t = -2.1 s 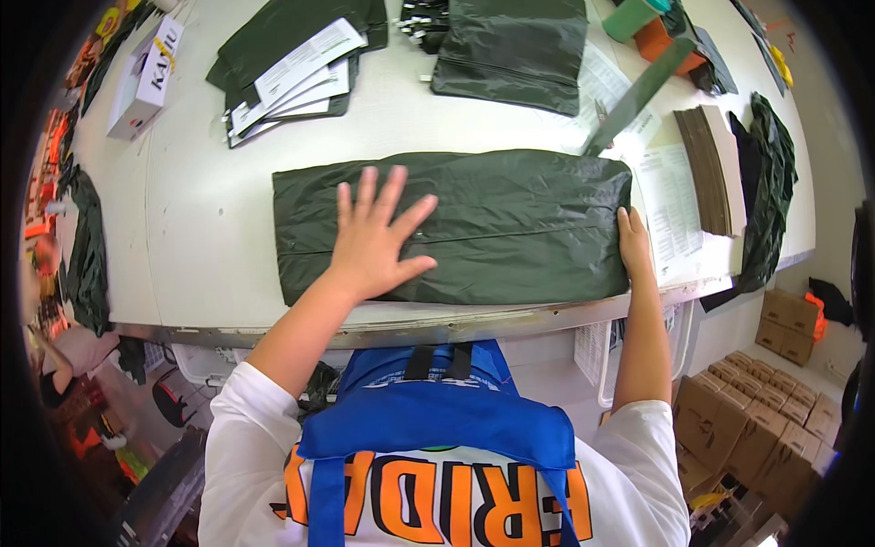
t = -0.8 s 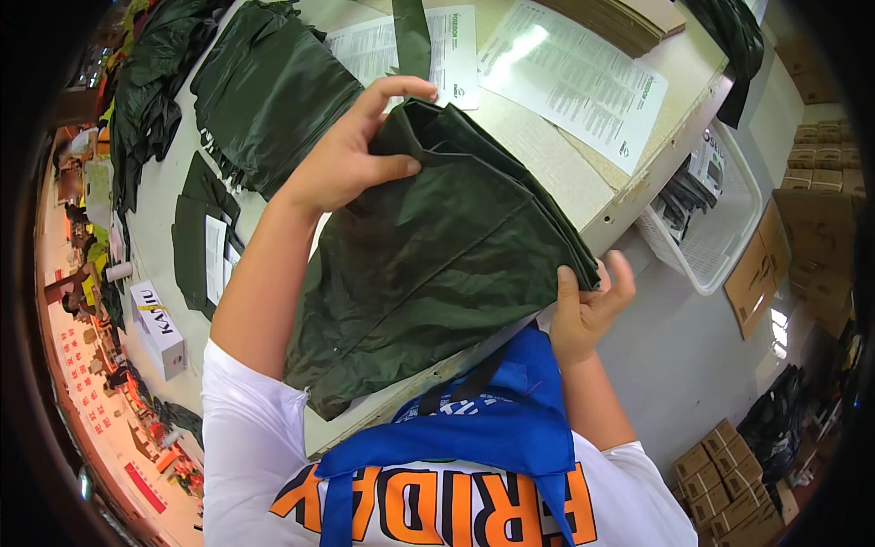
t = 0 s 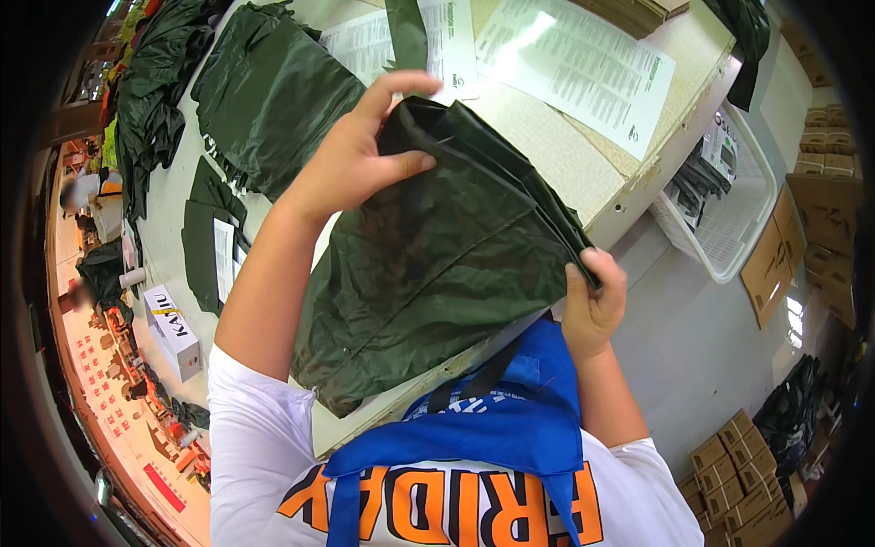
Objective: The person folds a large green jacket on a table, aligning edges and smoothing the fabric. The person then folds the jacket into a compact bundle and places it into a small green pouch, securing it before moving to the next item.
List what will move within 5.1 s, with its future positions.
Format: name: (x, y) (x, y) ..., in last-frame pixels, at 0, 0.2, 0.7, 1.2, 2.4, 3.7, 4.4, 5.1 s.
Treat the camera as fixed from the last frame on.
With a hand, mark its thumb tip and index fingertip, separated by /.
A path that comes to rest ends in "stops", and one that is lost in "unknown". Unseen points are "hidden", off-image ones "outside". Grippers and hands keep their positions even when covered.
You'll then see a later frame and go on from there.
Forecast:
dark green jacket: (435, 253) (433, 253) (416, 278) (426, 271) (393, 309) (431, 253) (460, 222) (363, 286)
left hand: (418, 155)/(436, 102) (434, 142)/(445, 69) (394, 200)/(411, 174) (463, 162)/(458, 131) (367, 396)/(337, 379) (373, 447)/(350, 375) (451, 309)/(432, 281) (394, 357)/(393, 327)
right hand: (568, 266)/(593, 248) (588, 253)/(610, 229) (536, 291)/(542, 267) (529, 201)/(549, 189) (483, 133)/(490, 131) (410, 280)/(399, 267) (577, 207)/(580, 187) (464, 330)/(470, 324)

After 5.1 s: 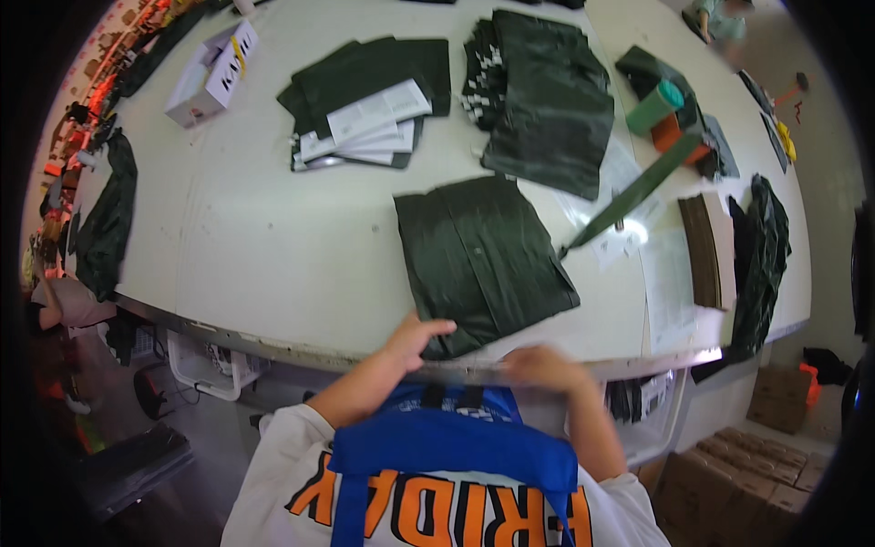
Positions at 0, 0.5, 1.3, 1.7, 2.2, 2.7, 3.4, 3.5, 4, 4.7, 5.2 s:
dark green jacket: (483, 264) (455, 285) (458, 279) (451, 275) (454, 267) (449, 263) (444, 258) (444, 257) (438, 261) (397, 294) (391, 337)
left hand: (452, 327)/(453, 306) (417, 338)/(418, 312) (405, 366)/(397, 358) (399, 348)/(396, 335) (409, 348)/(406, 343) (416, 338)/(413, 340) (398, 322)/(389, 312) (399, 318)/(391, 313) (402, 309)/(409, 297) (450, 347)/(455, 345) (353, 302)/(359, 283)
right hand: (519, 355)/(512, 354) (514, 299)/(515, 284) (494, 358)/(478, 356) (469, 341)/(456, 340) (474, 327)/(451, 327) (533, 322)/(525, 317) (509, 291)/(506, 289) (504, 286)/(502, 284) (492, 272)/(495, 273) (445, 373)/(447, 296) (469, 358)/(443, 309)

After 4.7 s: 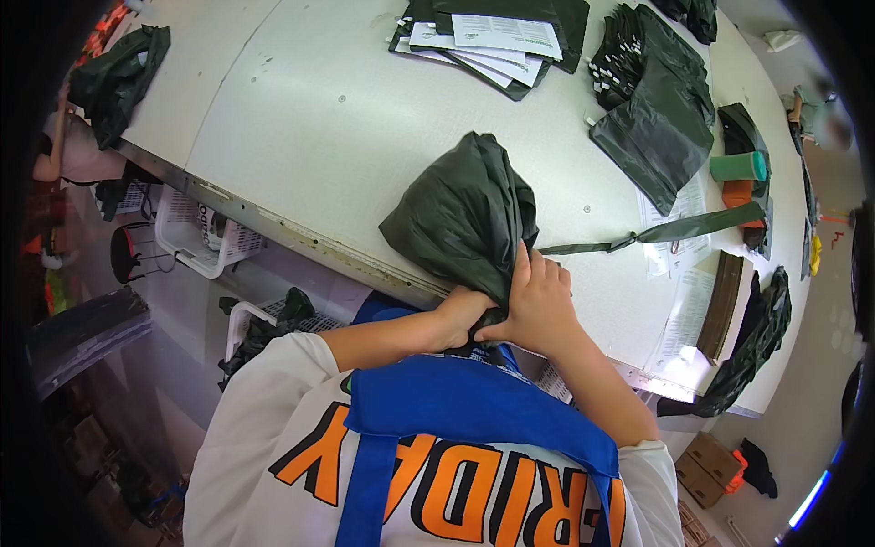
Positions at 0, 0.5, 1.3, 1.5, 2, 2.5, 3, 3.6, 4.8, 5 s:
dark green jacket: (468, 222) (454, 265) (515, 254) (555, 232) (523, 201) (501, 293) (547, 169) (515, 223) (483, 314) (500, 291)
small green pouch with paper insert: (503, 19) (503, 19) (492, 5) (486, 15) (418, 173) (423, 167) (419, 169) (419, 150) (443, 172) (505, 166)
left hand: (501, 296)/(504, 295) (438, 215)/(439, 195) (465, 28)/(434, 18) (439, 48)/(434, 39) (399, 240)/(404, 204) (407, 219)/(419, 209) (438, 285)/(448, 245) (401, 212)/(414, 188) (514, 240)/(513, 236) (465, 246)/(482, 233)
right hand: (491, 321)/(527, 244) (529, 315)/(524, 256) (554, 327)/(567, 298) (581, 307)/(592, 279) (544, 258)/(552, 242) (561, 346)/(561, 310) (551, 233)/(522, 218) (549, 288)/(544, 257) (500, 286)/(519, 256) (521, 271)/(538, 255)

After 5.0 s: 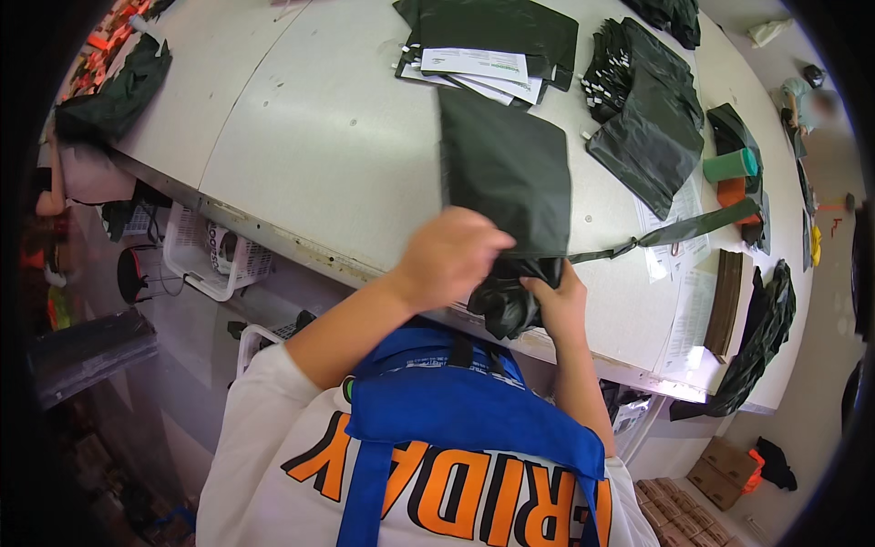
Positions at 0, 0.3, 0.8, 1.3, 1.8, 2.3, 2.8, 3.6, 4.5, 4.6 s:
dark green jacket: (509, 298) (506, 271) (493, 258) (488, 261) (496, 263) (485, 248) (495, 254) (435, 249) (505, 248) (505, 248)
small green pouch with paper insert: (506, 178) (514, 153) (501, 178) (498, 182) (502, 180) (490, 164) (503, 170) (520, 237) (547, 291) (546, 290)
left hand: (474, 255)/(490, 241) (464, 241)/(449, 201) (449, 260)/(469, 246) (473, 260)/(459, 216) (483, 258)/(469, 204) (468, 223)/(456, 205) (491, 253)/(473, 207) (445, 205)/(472, 179) (472, 235)/(471, 233) (473, 236)/(471, 232)
right hand: (527, 277)/(542, 261) (529, 266)/(536, 249) (529, 226)/(549, 227) (509, 244)/(509, 229) (497, 214)/(507, 183) (475, 195)/(483, 167) (487, 194)/(499, 163) (488, 195)/(494, 159) (530, 182)/(526, 189) (530, 182)/(525, 185)

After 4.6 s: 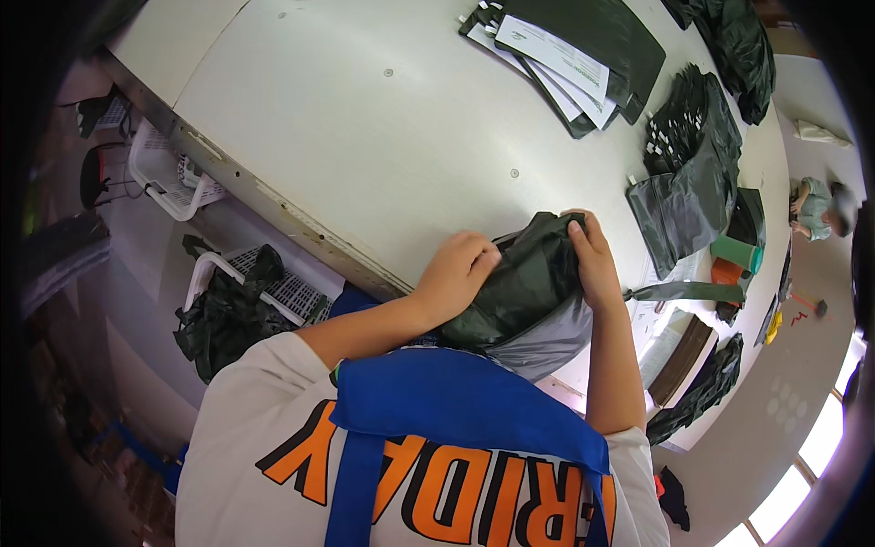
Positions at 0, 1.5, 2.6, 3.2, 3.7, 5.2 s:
dark green jacket: (522, 280) (519, 283) (552, 299) (537, 321) (529, 331) (513, 333)
small green pouch with paper insert: (550, 339) (555, 332) (566, 355) (557, 368) (549, 381) (549, 360)
left hand: (495, 259)/(493, 250) (495, 305)/(488, 282) (538, 311)/(538, 283) (536, 291)/(539, 282) (538, 302)/(541, 306) (539, 277)/(536, 271)
right hand: (573, 222)/(563, 217) (536, 240)/(537, 243) (590, 260)/(587, 239) (592, 278)/(589, 273) (594, 289)/(591, 278) (550, 294)/(561, 281)

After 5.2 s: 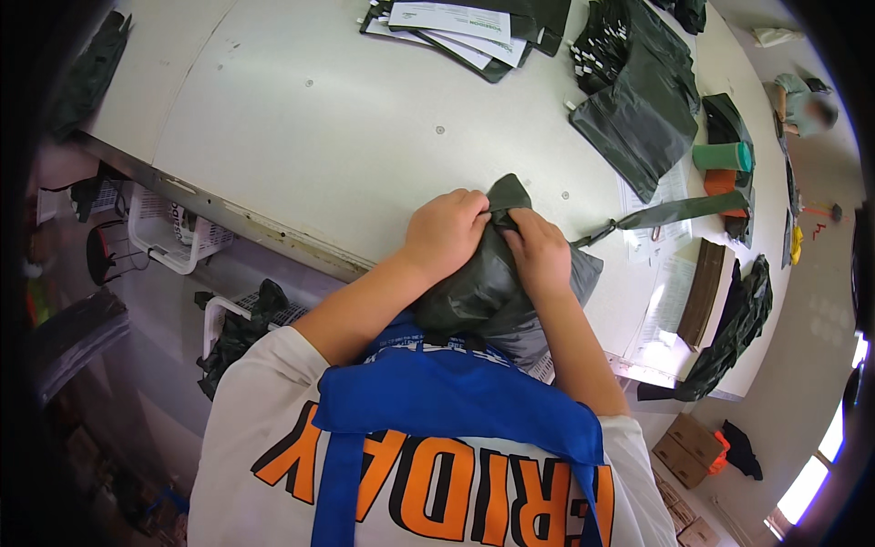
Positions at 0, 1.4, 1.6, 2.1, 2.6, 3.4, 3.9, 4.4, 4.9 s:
dark green jacket: (479, 280) (497, 222) (496, 220) (502, 209) (491, 211) (477, 189) (480, 207) (493, 188) (479, 192)
small green pouch with paper insert: (526, 301) (551, 250) (551, 249) (554, 246) (538, 237) (524, 231) (518, 236) (533, 243) (526, 238)
left hand: (486, 214)/(480, 208) (464, 202)/(464, 212) (457, 200)/(453, 208) (448, 227)/(452, 223) (446, 246)/(449, 242) (448, 192)/(438, 180) (458, 188)/(450, 182) (494, 216)/(491, 209) (454, 200)/(450, 192)
right hand: (508, 232)/(513, 213) (487, 261)/(494, 233) (496, 253)/(505, 230) (493, 244)/(502, 221) (476, 249)/(467, 222) (448, 250)/(468, 187) (475, 245)/(504, 192) (482, 243)/(502, 206) (463, 245)/(482, 203)

